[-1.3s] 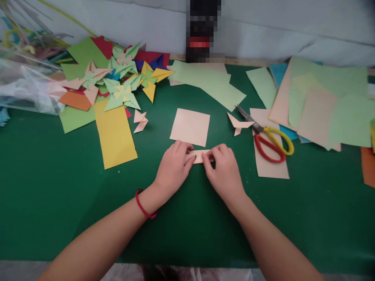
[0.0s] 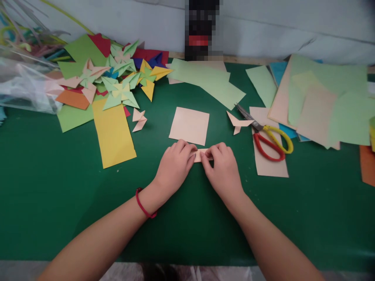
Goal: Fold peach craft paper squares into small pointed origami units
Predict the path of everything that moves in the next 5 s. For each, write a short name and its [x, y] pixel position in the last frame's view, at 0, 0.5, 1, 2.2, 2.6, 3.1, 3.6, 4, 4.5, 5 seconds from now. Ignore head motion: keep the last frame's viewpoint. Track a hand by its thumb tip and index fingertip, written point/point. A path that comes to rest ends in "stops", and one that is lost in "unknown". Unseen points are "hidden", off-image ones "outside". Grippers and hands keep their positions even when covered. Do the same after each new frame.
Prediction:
left hand: [195, 155]/[195, 152] [195, 154]/[196, 148] [195, 155]/[195, 150] [195, 154]/[196, 150] [194, 154]/[196, 150] [198, 159]/[196, 150] [190, 160]/[196, 156] [190, 159]/[197, 150] [193, 160]/[197, 150] [192, 161]/[196, 151]
right hand: [204, 154]/[206, 159] [204, 153]/[206, 158] [200, 156]/[205, 156] [204, 161]/[205, 158] [210, 160]/[207, 160] [209, 160]/[206, 159] [210, 160]/[206, 159] [210, 159]/[207, 159] [203, 159]/[205, 157] [203, 160]/[205, 157]

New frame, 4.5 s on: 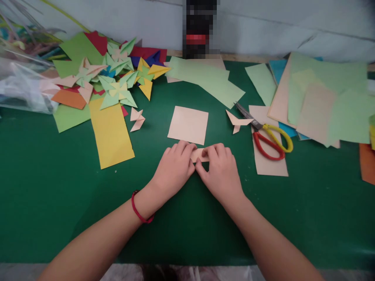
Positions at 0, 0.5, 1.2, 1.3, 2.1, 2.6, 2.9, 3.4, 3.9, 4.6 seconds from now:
folded peach paper triangle: [198, 155] [198, 155] [198, 155] [198, 155] [197, 155] [196, 156] [198, 156] [196, 166] [197, 151] [192, 153]
left hand: [192, 159]/[196, 150] [191, 161]/[195, 150] [185, 162]/[195, 150] [185, 161]/[195, 150] [187, 160]/[195, 150] [187, 158]/[194, 149] [190, 162]/[191, 158] [192, 159]/[193, 161] [198, 160]/[191, 134] [184, 148]/[186, 145]
right hand: [201, 159]/[204, 157] [202, 160]/[204, 157] [198, 153]/[204, 155] [198, 154]/[204, 155] [197, 153]/[203, 155] [206, 150]/[205, 154] [216, 144]/[209, 147] [202, 153]/[199, 155] [205, 149]/[206, 149] [204, 151]/[204, 150]

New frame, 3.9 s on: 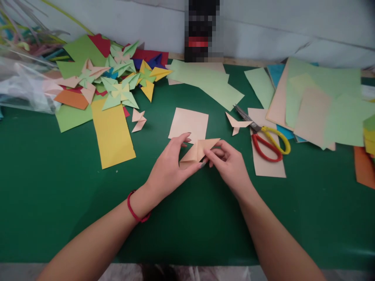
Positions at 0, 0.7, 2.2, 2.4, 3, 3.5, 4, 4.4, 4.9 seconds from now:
folded peach paper triangle: [197, 151] [193, 153] [196, 162] [195, 159] [199, 160] [200, 159] [199, 158] [198, 157] [198, 154]
left hand: [198, 161]/[192, 135] [185, 149]/[187, 145] [190, 153]/[190, 149] [184, 149]/[187, 147] [191, 155]/[193, 143] [194, 167]/[206, 161] [193, 167]/[200, 162] [194, 165]/[195, 165] [189, 159]/[189, 161]
right hand: [206, 150]/[206, 150] [204, 152]/[205, 151] [205, 154]/[205, 158] [205, 153]/[206, 157] [207, 152]/[205, 155] [205, 152]/[203, 155] [208, 156]/[205, 156] [206, 167]/[206, 167] [208, 160]/[209, 163]

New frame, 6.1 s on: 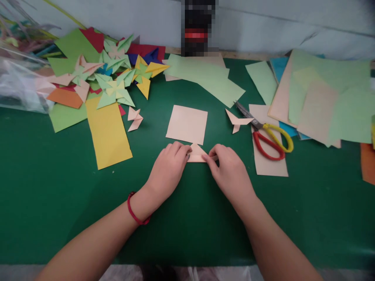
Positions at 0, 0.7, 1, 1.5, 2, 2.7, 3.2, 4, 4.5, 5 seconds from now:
right hand: [207, 156]/[212, 162] [205, 154]/[210, 160] [205, 155]/[210, 161] [207, 155]/[211, 162] [206, 155]/[210, 161] [206, 155]/[207, 157] stops

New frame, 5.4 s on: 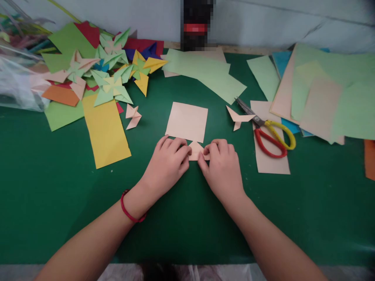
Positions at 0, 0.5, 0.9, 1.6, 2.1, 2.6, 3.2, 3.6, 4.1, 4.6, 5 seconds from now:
right hand: [204, 154]/[207, 154] [211, 153]/[207, 149] [212, 153]/[207, 152] [202, 156]/[206, 153] [200, 152]/[204, 153] [201, 152]/[202, 154] [201, 153]/[203, 153] [201, 153]/[202, 154] [206, 159]/[203, 155] [212, 155]/[206, 154] [211, 155]/[206, 155]

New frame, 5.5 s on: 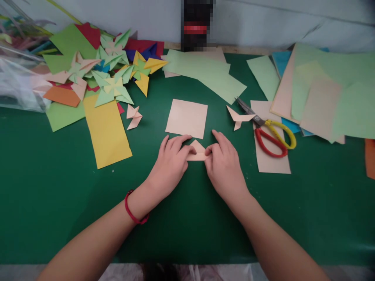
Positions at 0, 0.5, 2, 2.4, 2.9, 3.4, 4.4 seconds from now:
left hand: [182, 156]/[193, 153] [184, 156]/[193, 151] [181, 153]/[187, 152] [188, 157]/[188, 154] [184, 160]/[189, 155] [176, 157]/[186, 154] [175, 157]/[185, 154]
right hand: [211, 155]/[206, 155] [197, 156]/[205, 158] [200, 153]/[205, 157] [201, 153]/[205, 156] [200, 154]/[205, 156] [200, 153]/[205, 157] [218, 155]/[220, 158]

